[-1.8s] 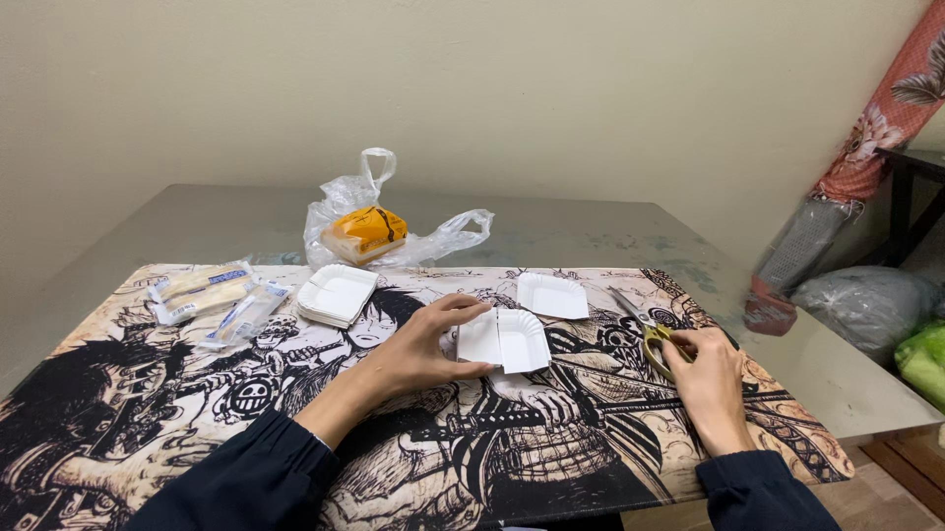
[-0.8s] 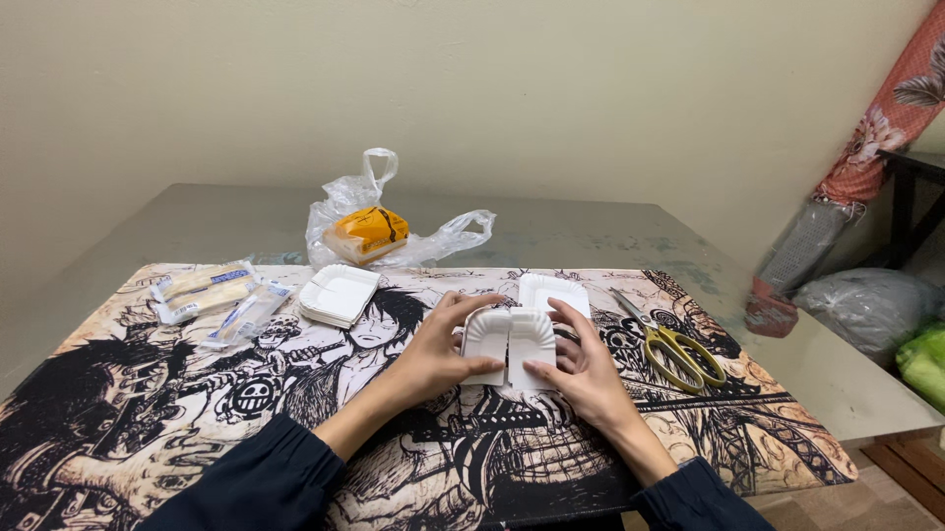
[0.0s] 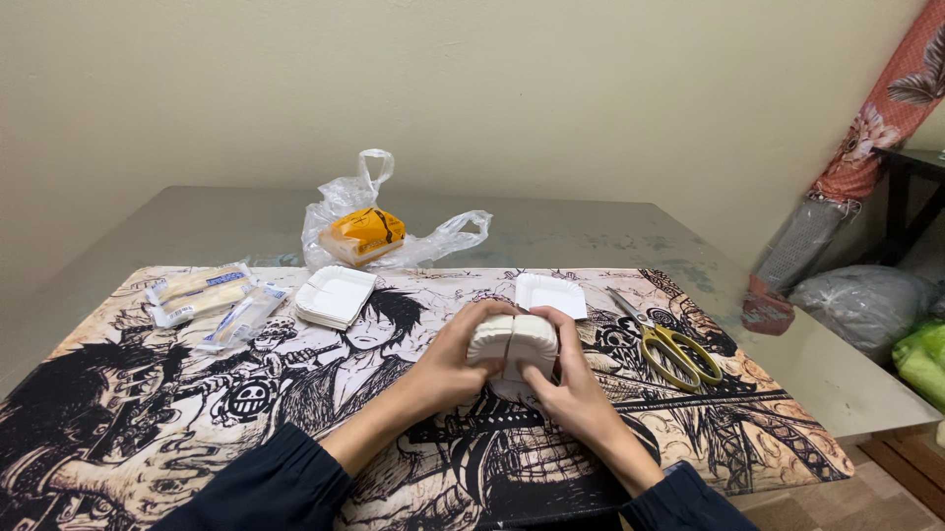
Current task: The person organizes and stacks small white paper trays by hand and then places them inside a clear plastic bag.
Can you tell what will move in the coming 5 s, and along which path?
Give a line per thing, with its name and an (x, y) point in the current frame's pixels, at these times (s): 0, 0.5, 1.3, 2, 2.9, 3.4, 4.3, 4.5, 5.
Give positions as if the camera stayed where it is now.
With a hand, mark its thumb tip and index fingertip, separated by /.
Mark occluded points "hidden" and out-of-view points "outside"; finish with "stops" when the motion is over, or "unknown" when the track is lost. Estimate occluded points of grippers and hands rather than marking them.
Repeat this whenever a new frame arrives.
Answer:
stack of white paper tray halves: (490, 342) (495, 337) (498, 356) (506, 338) (502, 336) (501, 334) (493, 336) (471, 328) (453, 331)
left hand: (488, 375)/(517, 323) (491, 360)/(514, 324) (510, 326)/(524, 320) (522, 366)/(528, 317) (525, 362)/(527, 319) (528, 367)/(517, 327) (494, 368)/(493, 323) (491, 340)/(487, 291) (472, 328)/(478, 300)
right hand: (524, 377)/(532, 319) (534, 363)/(534, 313) (546, 341)/(536, 324) (536, 346)/(538, 322) (524, 357)/(531, 324) (522, 360)/(539, 318) stops

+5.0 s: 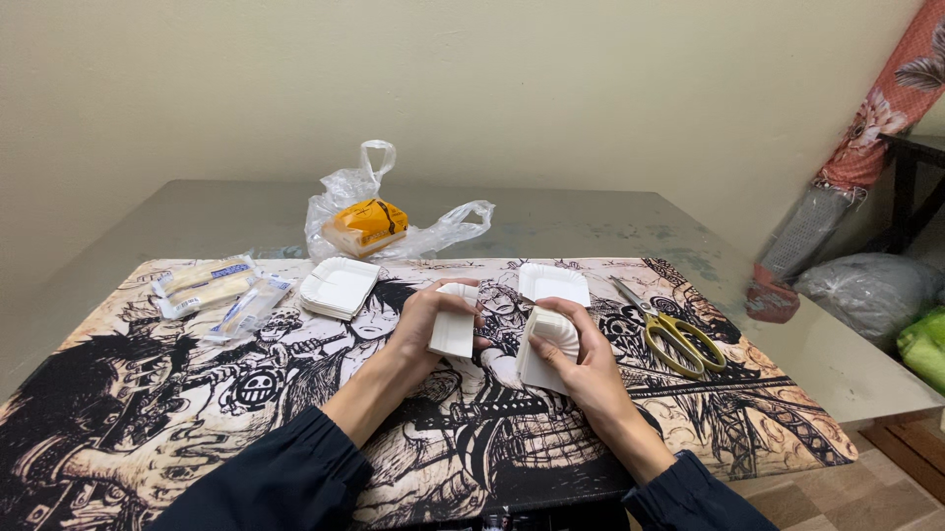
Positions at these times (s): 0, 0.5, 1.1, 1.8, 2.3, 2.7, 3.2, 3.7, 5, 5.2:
stack of white paper tray halves: (455, 322) (473, 309) (476, 311) (466, 329) (470, 329) (467, 330) (480, 318) (481, 330) (504, 332) (504, 329)
left hand: (474, 318)/(479, 291) (515, 325)/(500, 308) (507, 322)/(502, 305) (492, 298)/(493, 302) (494, 291)/(487, 296) (498, 301)/(499, 305) (502, 325)/(506, 302) (502, 330)/(490, 304) (518, 351)/(531, 293) (512, 368)/(528, 312)
right hand: (526, 353)/(538, 311) (524, 354)/(535, 309) (522, 356)/(531, 312) (521, 356)/(530, 313) (522, 356)/(528, 313) (523, 356)/(529, 314) (520, 355)/(527, 313) (523, 353)/(531, 312) (527, 339)/(532, 320) (533, 335)/(538, 319)

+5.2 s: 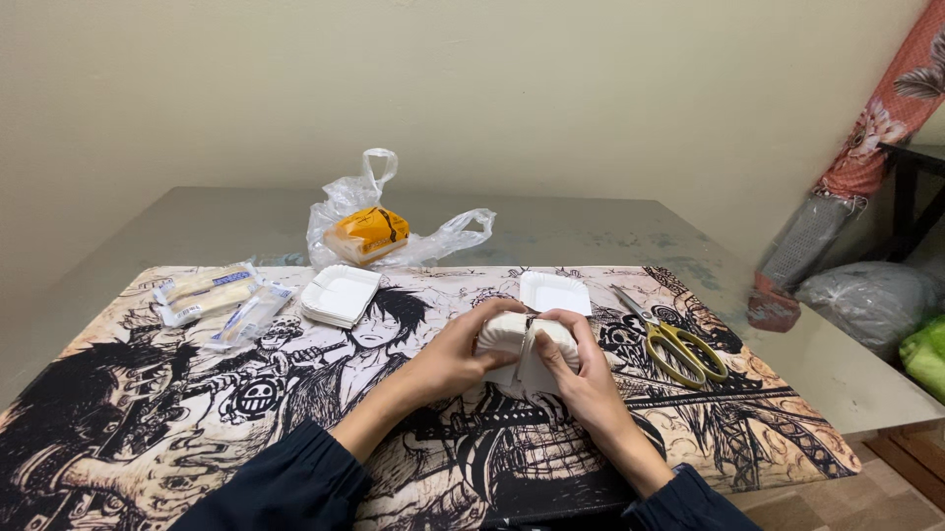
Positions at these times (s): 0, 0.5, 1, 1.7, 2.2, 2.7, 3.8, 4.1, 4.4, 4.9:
stack of white paper tray halves: (505, 339) (507, 337) (510, 337) (508, 338) (504, 339) (501, 339) (499, 341) (497, 339) (368, 262) (333, 275)
left hand: (513, 378)/(529, 322) (523, 372)/(526, 330) (513, 368)/(524, 330) (531, 376)/(527, 334) (540, 392)/(524, 333) (533, 384)/(521, 327) (527, 384)/(529, 337) (528, 378)/(526, 327) (411, 266)/(375, 248) (362, 276)/(314, 277)
right hand: (534, 346)/(539, 330) (520, 360)/(537, 325) (547, 364)/(554, 323) (522, 372)/(542, 330) (520, 373)/(532, 334) (517, 371)/(534, 326) (527, 369)/(534, 333) (543, 353)/(543, 328) stops

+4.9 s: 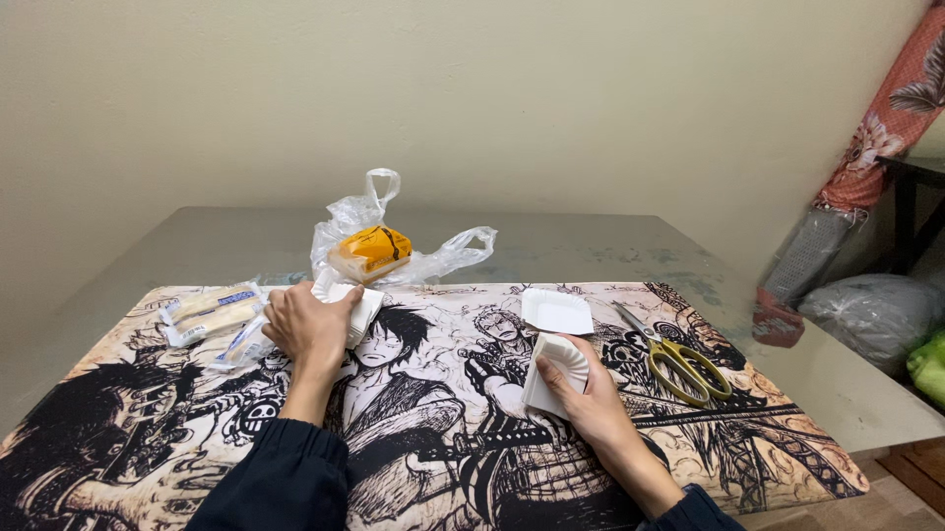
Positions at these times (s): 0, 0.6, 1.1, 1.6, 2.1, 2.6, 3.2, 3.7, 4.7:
stack of white paper tray halves: (335, 292) (342, 298) (378, 303) (460, 339) (498, 373) (492, 375) (488, 379) (490, 383) (509, 356)
stack of white square paper trays: (354, 314) (361, 312) (402, 315) (488, 357) (487, 402) (482, 404) hidden hidden hidden
left hand: (364, 294)/(316, 295) (367, 299)/(349, 296) (406, 313)/(384, 298) (484, 355)/(478, 330) (524, 390)/(528, 358) (518, 390)/(528, 356) (514, 405)/(530, 341) (520, 410)/(507, 381) (528, 406)/(532, 339)
right hand: (546, 368)/(546, 348) (543, 369)/(545, 347) (543, 370)/(551, 345) (547, 366)/(549, 339) (540, 367)/(538, 356) (529, 373)/(529, 366) (537, 384)/(559, 323) (534, 380)/(559, 336) (530, 392)/(553, 339)

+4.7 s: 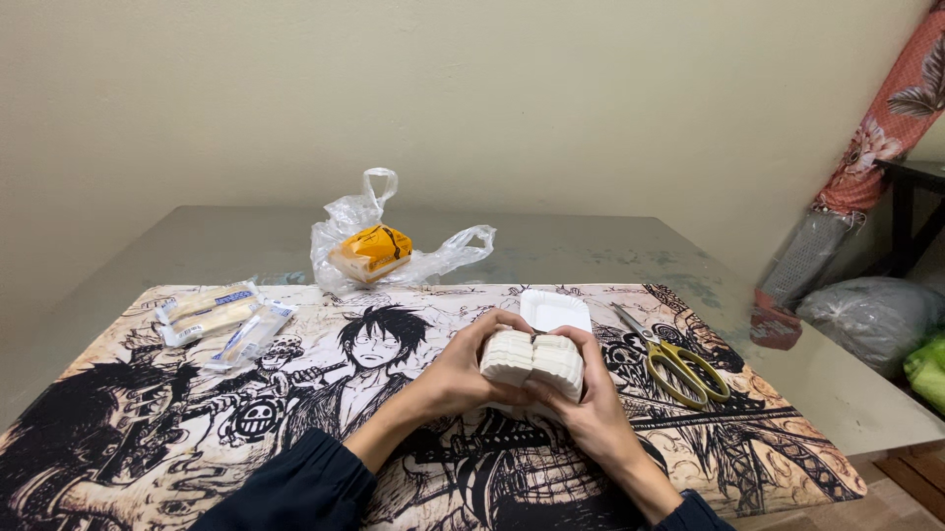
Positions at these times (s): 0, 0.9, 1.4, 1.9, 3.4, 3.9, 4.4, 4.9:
right hand: (528, 394)/(550, 341) (533, 388)/(551, 338) (534, 379)/(545, 344) (532, 383)/(543, 346) (532, 381)/(549, 344) (526, 395)/(551, 341) (514, 394)/(541, 346) (509, 396)/(540, 344)

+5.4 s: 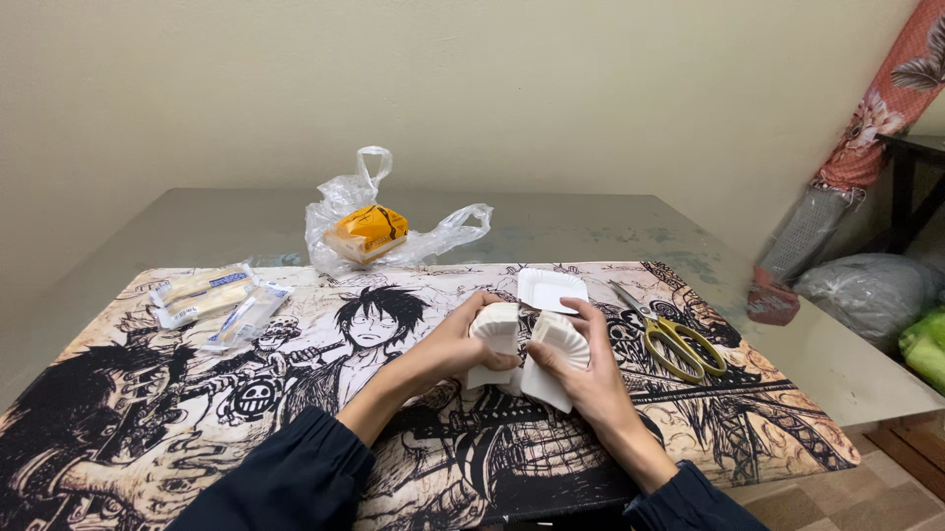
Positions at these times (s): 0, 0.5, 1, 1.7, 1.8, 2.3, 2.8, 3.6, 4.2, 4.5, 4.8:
left hand: (515, 383)/(510, 324) (505, 365)/(514, 325) (517, 360)/(509, 321) (524, 365)/(514, 315) (524, 365)/(516, 315) (521, 375)/(526, 323) (496, 411)/(521, 329) (490, 397)/(510, 313) stops
right hand: (524, 354)/(565, 309) (528, 354)/(539, 326) (535, 346)/(536, 326) (550, 331)/(543, 326) (544, 335)/(543, 325) (549, 353)/(539, 339) (542, 354)/(532, 334) (537, 356)/(535, 326) stops

